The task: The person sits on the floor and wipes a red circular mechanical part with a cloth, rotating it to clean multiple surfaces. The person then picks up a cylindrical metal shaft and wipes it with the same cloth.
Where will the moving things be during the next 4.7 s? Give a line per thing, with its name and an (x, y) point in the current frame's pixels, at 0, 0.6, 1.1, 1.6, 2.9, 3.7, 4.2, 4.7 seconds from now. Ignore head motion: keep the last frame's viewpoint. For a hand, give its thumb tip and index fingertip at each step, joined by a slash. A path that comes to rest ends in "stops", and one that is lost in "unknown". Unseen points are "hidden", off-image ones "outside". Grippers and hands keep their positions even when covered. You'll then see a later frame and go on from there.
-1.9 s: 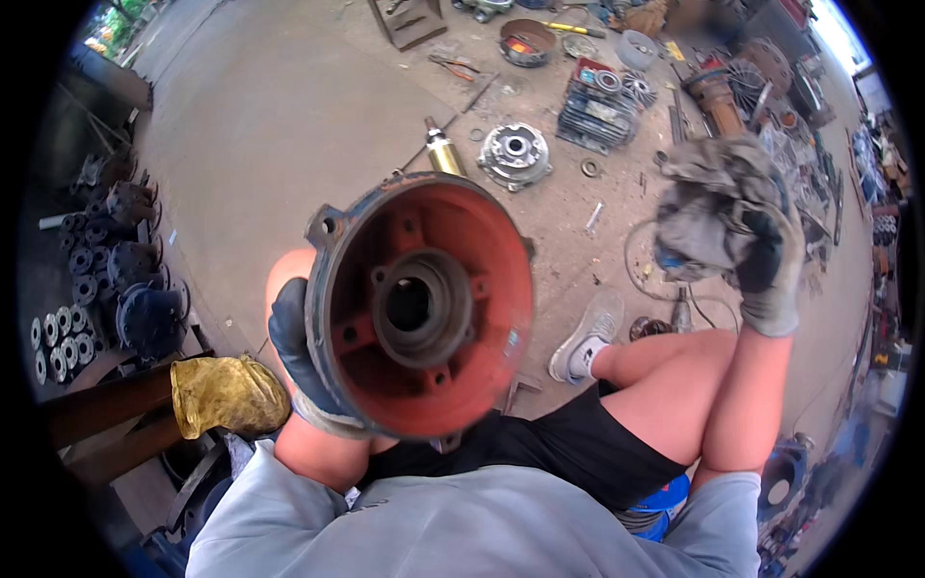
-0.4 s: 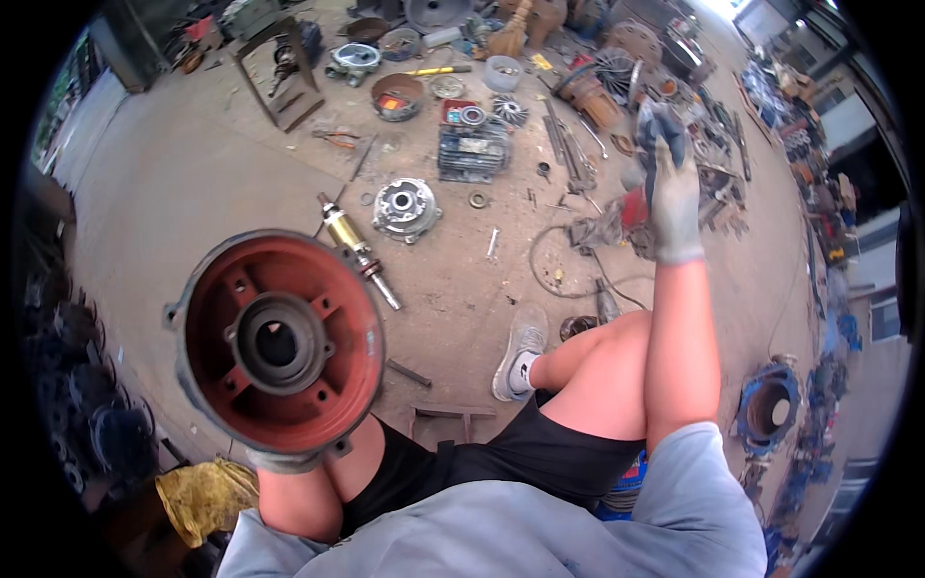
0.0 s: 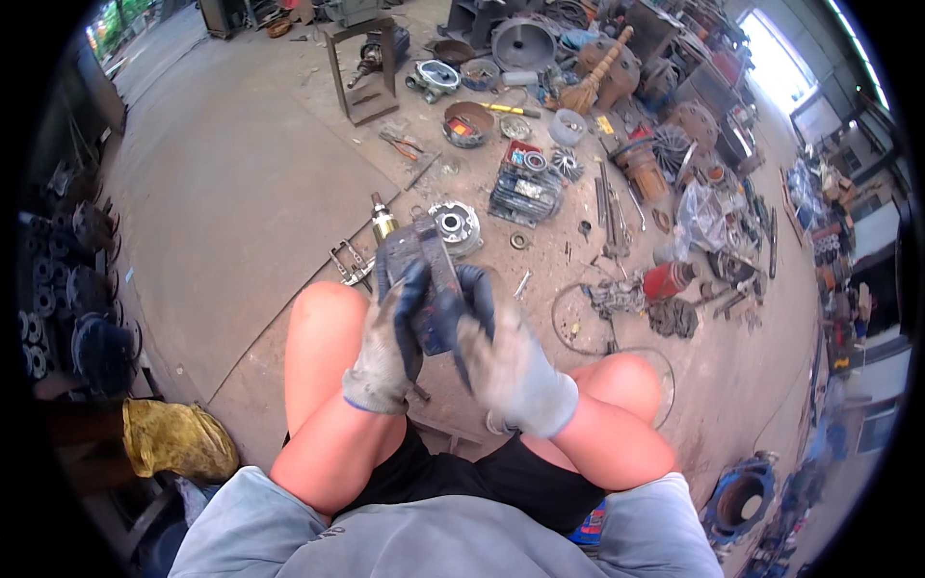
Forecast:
red round motor end cover: (426, 285) (550, 294) (586, 302) (640, 299) (562, 272) stops
left hand: (407, 268)/(445, 265) (387, 268)/(414, 241) (402, 296)/(438, 268) (354, 282)/(376, 287) (257, 300)/(328, 249) (155, 338)/(195, 291) (159, 310)/(225, 253) (395, 276)/(448, 292)
right hand: (455, 315)/(457, 278) (667, 232)/(596, 207) (707, 256)/(653, 222) (642, 291)/(649, 286) (561, 321)/(583, 312) (586, 407)/(602, 405) (607, 388)/(609, 385) (601, 379)/(600, 374)

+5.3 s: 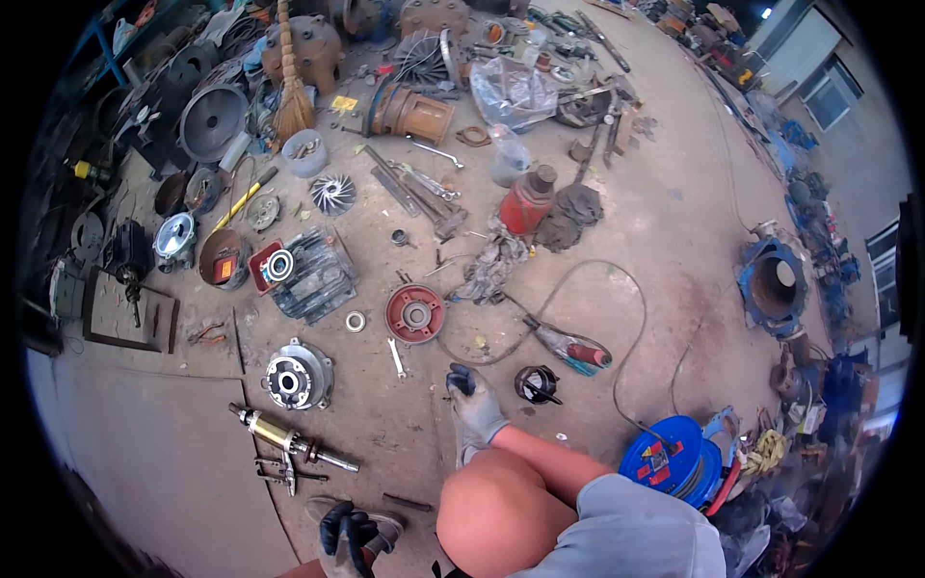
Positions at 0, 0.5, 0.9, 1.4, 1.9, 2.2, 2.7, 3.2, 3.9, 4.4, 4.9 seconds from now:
silver finned impeller disc: (332, 194) (332, 194) (332, 194) (332, 194) (348, 217) (362, 224) (392, 385) (382, 443) (360, 420) stops
cylindrical rotor shaft: (283, 436) (283, 436) (283, 436) (283, 436) (283, 436) (283, 436) (283, 436) (283, 436) (283, 436) (282, 430) (250, 445)
left hand: (349, 524)/(347, 508) (364, 501)/(358, 487) (351, 494)/(345, 477) (356, 498)/(348, 485) (355, 498)/(349, 486) (353, 502)/(345, 485) (382, 519)/(370, 497) (419, 544)/(403, 515) (393, 573)/(357, 544) outside/(305, 573) outside
right hand: (452, 387)/(453, 370) (400, 272)/(409, 262) (358, 231)/(373, 208) (344, 208)/(356, 193) (360, 233)/(377, 217) (370, 209)/(386, 196) (413, 376)/(418, 352) (383, 425)/(390, 413) (372, 482)/(372, 454) (343, 468)/(358, 463) (312, 462)/(321, 461)

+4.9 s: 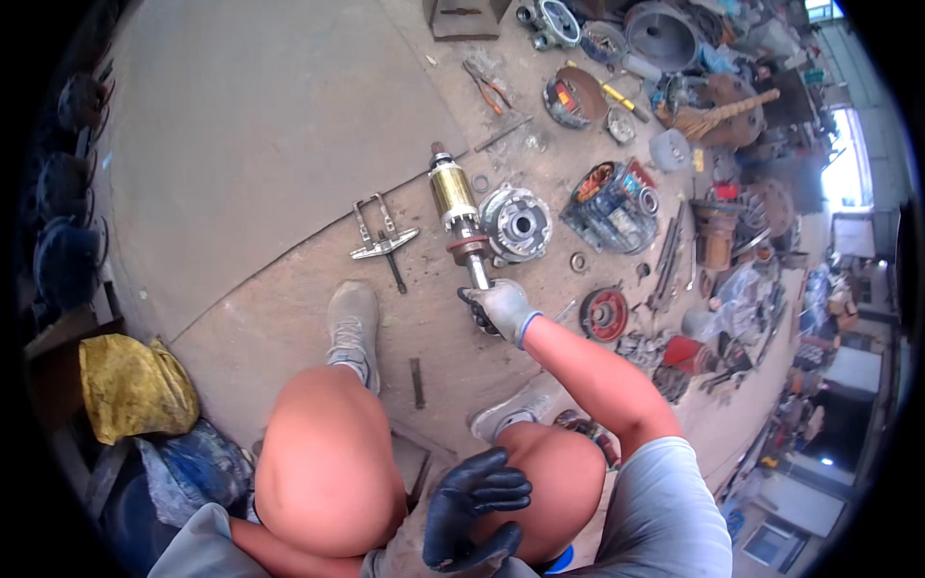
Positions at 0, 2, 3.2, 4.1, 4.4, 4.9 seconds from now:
cylindrical rotor shaft: (458, 210) (530, 330) (535, 325) stops
left hand: (515, 531)/(503, 454) (546, 561)/(552, 472) outside/(517, 511) (592, 380)/(598, 339) (598, 303)/(578, 300) (658, 334)/(633, 313)
right hand: (463, 290)/(475, 301) (583, 383)/(582, 395) (622, 403)/(658, 357) (773, 398)/(774, 370) (763, 406)/(786, 376) (656, 360)/(683, 356)

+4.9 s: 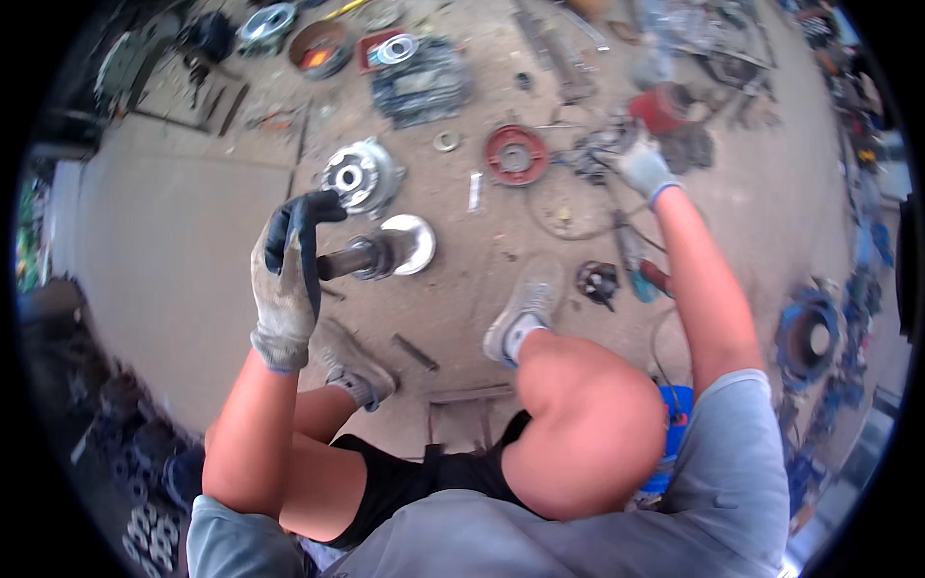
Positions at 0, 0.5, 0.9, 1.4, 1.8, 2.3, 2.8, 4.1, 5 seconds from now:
grey cleaning rag: (598, 153) (596, 157) (632, 122) (446, 272) (432, 240) (436, 219) (362, 231) (420, 325) (418, 322)
cylindrical rotor shaft: (369, 256) (369, 256) (379, 252) (381, 245) (303, 246) (252, 207) (262, 229) (317, 231) (334, 234)
silver round flanged housing: (360, 176) (360, 176) (360, 176) (360, 176) (360, 176) (360, 176) (365, 174) (368, 232) (368, 232)
left hand: (298, 215)/(326, 200) (299, 258)/(291, 211) (364, 286)/(354, 246) (343, 219)/(351, 262) (50, 264)/(105, 281) (75, 284)/(47, 224) (53, 264)/(61, 214) (151, 177)/(198, 228) (208, 181)/(242, 229)
right hand: (598, 150)/(634, 118) (606, 159)/(619, 147) (655, 146)/(657, 134) (452, 242)/(450, 241) (410, 264)/(406, 250) (410, 262)/(414, 253) (349, 196)/(361, 214) (397, 305)/(404, 306) (394, 294)/(401, 299)

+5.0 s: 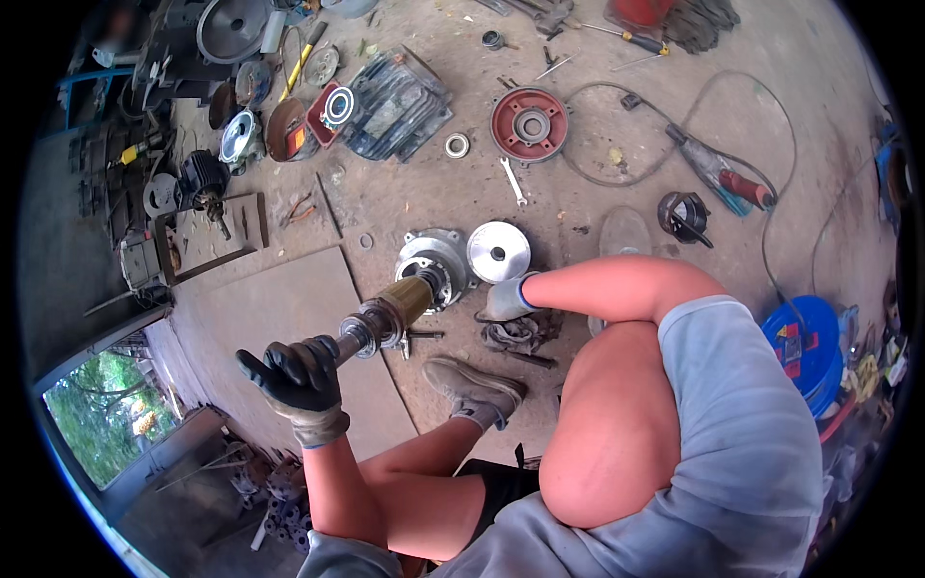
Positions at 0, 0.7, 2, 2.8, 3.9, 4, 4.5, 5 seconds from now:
grey cleaning rag: (517, 332) (516, 336) (549, 276) (536, 250) (513, 349) (506, 339) (463, 335) (260, 388)
left hand: (244, 356)/(292, 374) (256, 369)/(295, 391) (493, 469)/(525, 437) (402, 395)/(421, 382) (371, 466)/(380, 416) (367, 463)/(384, 412) (436, 419)/(438, 392) (230, 455)/(233, 434)
right hand: (481, 319)/(493, 318) (480, 343)/(486, 328) (506, 415)/(486, 389) (472, 409)/(461, 385) (460, 473)/(453, 454) (460, 465)/(454, 443) (452, 459)/(432, 436) (400, 572)/(346, 499)

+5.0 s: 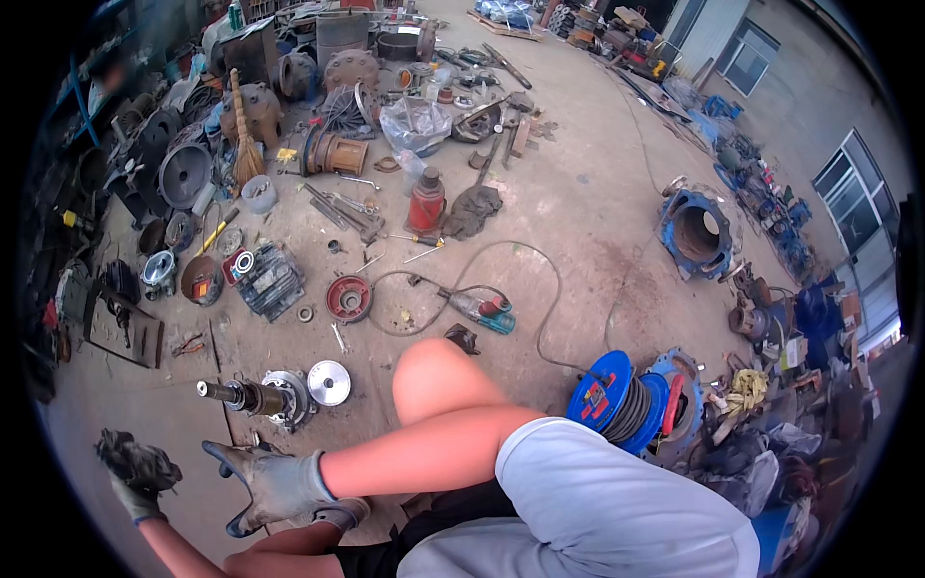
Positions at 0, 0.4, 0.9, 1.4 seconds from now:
grey cleaning rag: (139, 461) (193, 437) stops
left hand: (112, 452)/(122, 433) (195, 432)/(221, 410) (269, 397)/(277, 383) (301, 400)/(294, 398)
right hand: (243, 527)/(214, 442) (234, 461)/(234, 446) (301, 426)/(292, 432) (295, 380)/(297, 396)

